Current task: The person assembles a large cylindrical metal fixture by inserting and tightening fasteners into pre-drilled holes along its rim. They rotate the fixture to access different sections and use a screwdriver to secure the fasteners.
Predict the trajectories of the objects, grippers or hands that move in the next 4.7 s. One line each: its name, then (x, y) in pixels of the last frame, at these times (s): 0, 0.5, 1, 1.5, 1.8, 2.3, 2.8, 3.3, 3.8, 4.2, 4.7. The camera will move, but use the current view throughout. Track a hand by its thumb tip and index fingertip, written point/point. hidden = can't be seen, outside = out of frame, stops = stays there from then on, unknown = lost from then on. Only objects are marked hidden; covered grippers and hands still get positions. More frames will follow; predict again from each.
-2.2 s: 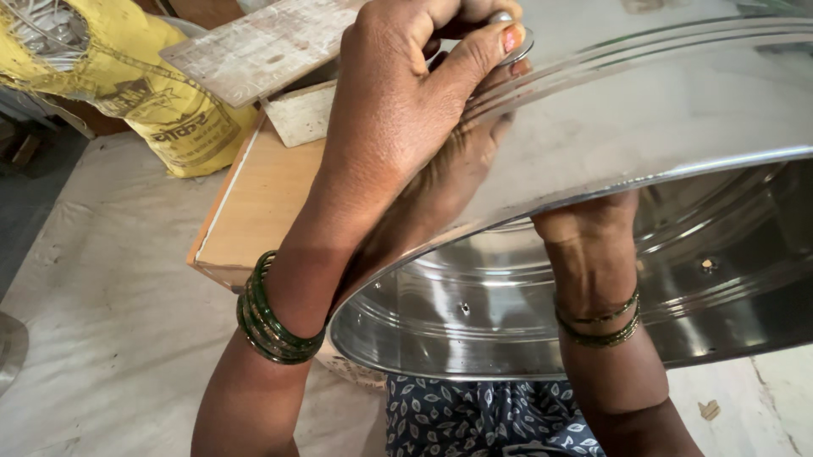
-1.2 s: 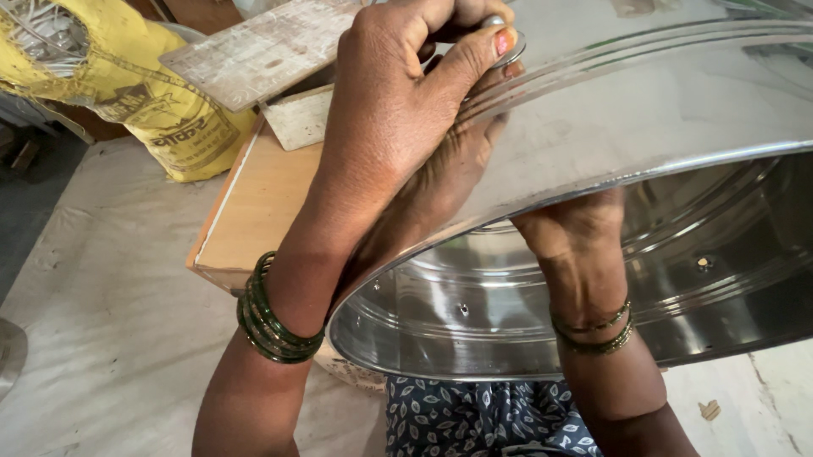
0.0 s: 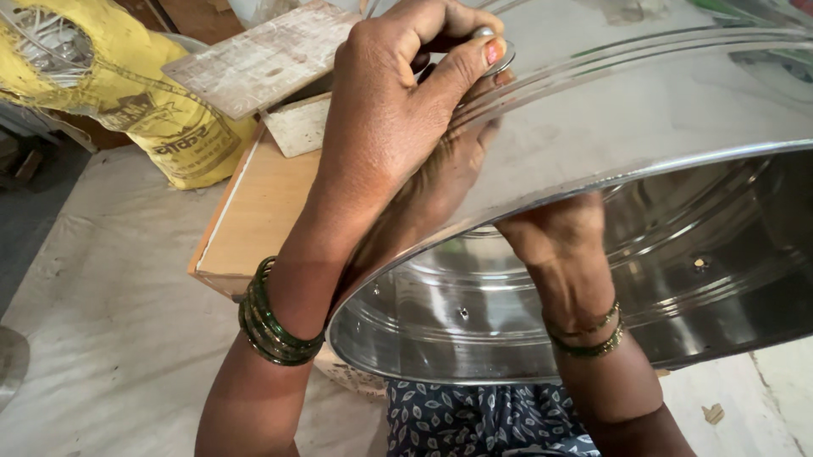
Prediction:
right hand: (586, 140)/(532, 122) (583, 133)/(536, 115) (593, 137)/(541, 117) (587, 133)/(536, 116) (613, 131)/(548, 116) (575, 141)/(522, 124) (571, 137)/(515, 123) (521, 152)/(513, 133) (517, 148)/(499, 129) (518, 146)/(497, 128) (535, 138)/(507, 128)

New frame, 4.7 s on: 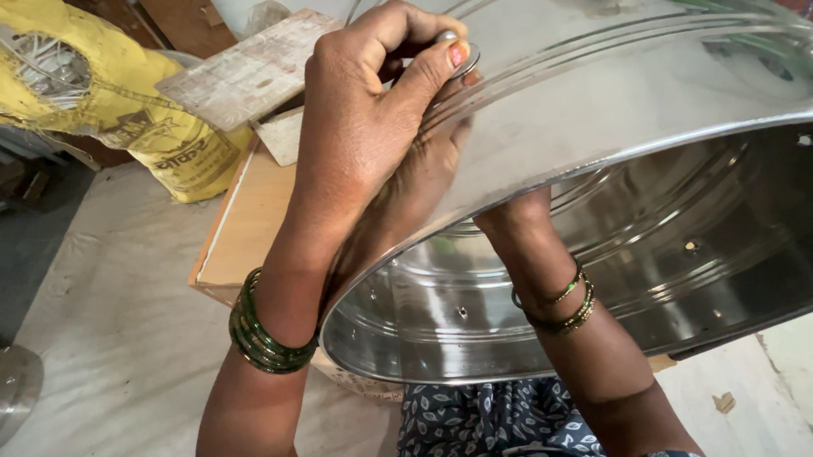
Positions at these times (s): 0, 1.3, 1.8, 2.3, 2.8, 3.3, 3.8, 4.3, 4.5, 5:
right hand: (521, 133)/(493, 124) (493, 134)/(482, 120) (514, 134)/(483, 121) (493, 152)/(480, 134) (520, 123)/(487, 110) (528, 109)/(498, 101) (516, 126)/(489, 114) (516, 138)/(494, 124) (473, 159)/(480, 133) (497, 136)/(496, 116)

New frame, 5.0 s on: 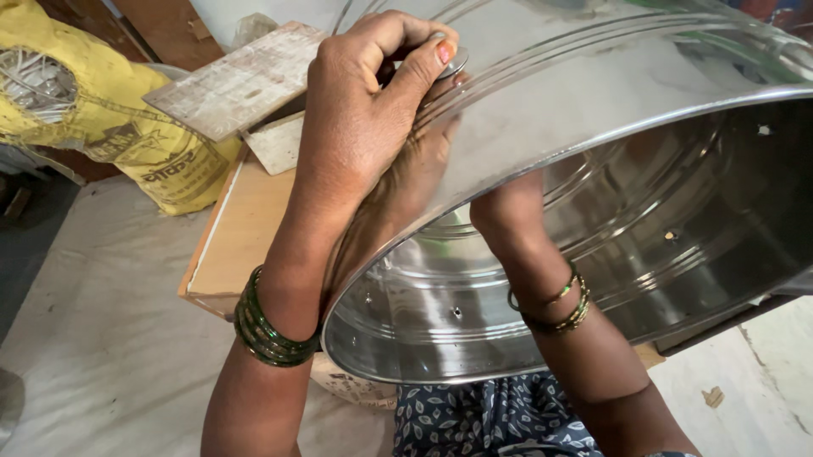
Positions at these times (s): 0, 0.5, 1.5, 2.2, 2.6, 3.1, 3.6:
large stainless steel drum: (573, 169) (571, 171) (571, 171) (579, 184) (555, 162) (523, 183) (517, 185)
metal handle with round base: (448, 56) (445, 57) (443, 57) (437, 51) (414, 53) (384, 57) hidden
left hand: (447, 42)/(445, 45) (443, 47)/(443, 48) (444, 41)/(441, 51) (435, 37)/(424, 48) (265, 164)/(287, 114) (336, 305)/(269, 268) (306, 301)/(270, 262)
right hand: (484, 136)/(482, 116) (464, 140)/(469, 120) (448, 155)/(459, 130) (524, 246)/(515, 247) (614, 323)/(603, 324) (648, 333)/(644, 327) (627, 330)/(617, 337)

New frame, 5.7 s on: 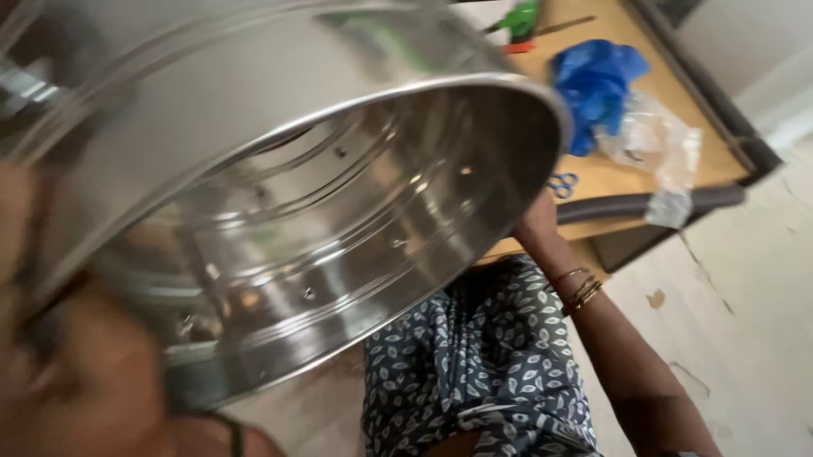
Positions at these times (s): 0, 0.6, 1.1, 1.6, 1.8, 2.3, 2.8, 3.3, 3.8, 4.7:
large stainless steel drum: hidden (196, 220) (169, 234) (87, 238) (111, 237) (106, 246) (93, 262) (76, 259) (94, 249) (49, 326)
right hand: (493, 198)/(499, 183) (533, 185)/(527, 178) (500, 283)/(496, 263) (421, 217)/(433, 216) (414, 234)/(420, 225) (414, 241)/(419, 230) (412, 236)/(416, 226) (392, 223)/(390, 208) (397, 233)/(398, 217) (337, 274)/(337, 257)

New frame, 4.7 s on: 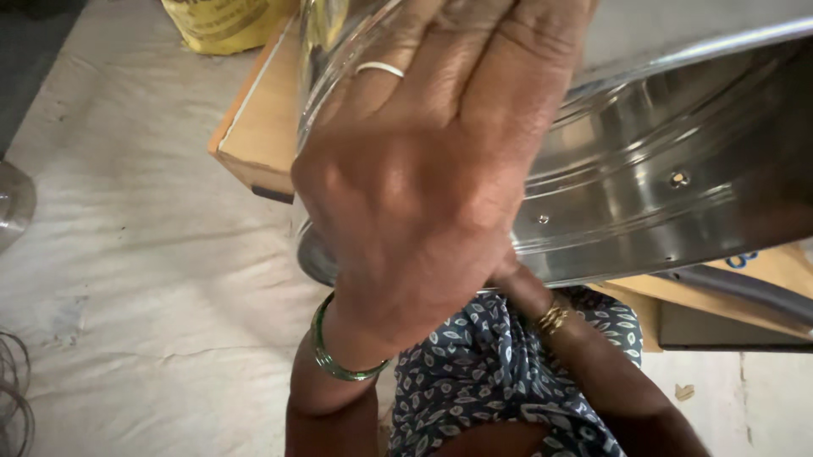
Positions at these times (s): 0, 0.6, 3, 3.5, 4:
large stainless steel drum: (591, 108) (591, 112) hidden hidden (462, 86)
red-handled screwdriver: hidden hidden (730, 276) (703, 235) (690, 254)
right hand: (466, 214)/(469, 198) (471, 202)/(473, 192) (704, 275)/(707, 266) (682, 241)/(690, 235) (800, 281)/(797, 271)

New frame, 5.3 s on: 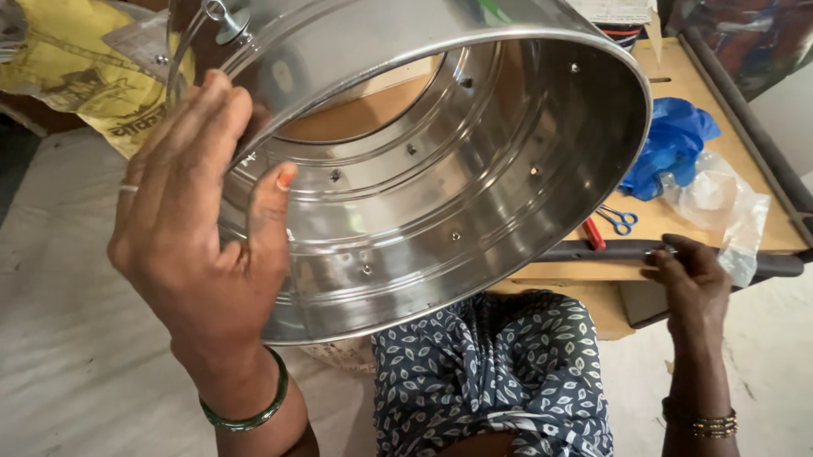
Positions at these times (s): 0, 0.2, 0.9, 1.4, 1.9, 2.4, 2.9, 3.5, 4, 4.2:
small metal bolt fastener: (658, 253) (614, 260) (452, 301) (432, 304) (428, 306) (436, 302) stops
left hand: (288, 154)/(241, 107) (360, 292)/(342, 262) (444, 311)/(443, 290) (428, 312)/(424, 294) (421, 310)/(416, 296) (432, 310)/(425, 298) stops
right hand: (662, 253)/(664, 239) (617, 268)/(616, 251) (472, 307)/(462, 282) (457, 302)/(447, 292) (453, 300)/(444, 299) (462, 296)/(452, 286) (459, 297)/(448, 292) (456, 300)/(448, 304) (471, 288)/(455, 291) (463, 294)/(454, 302)

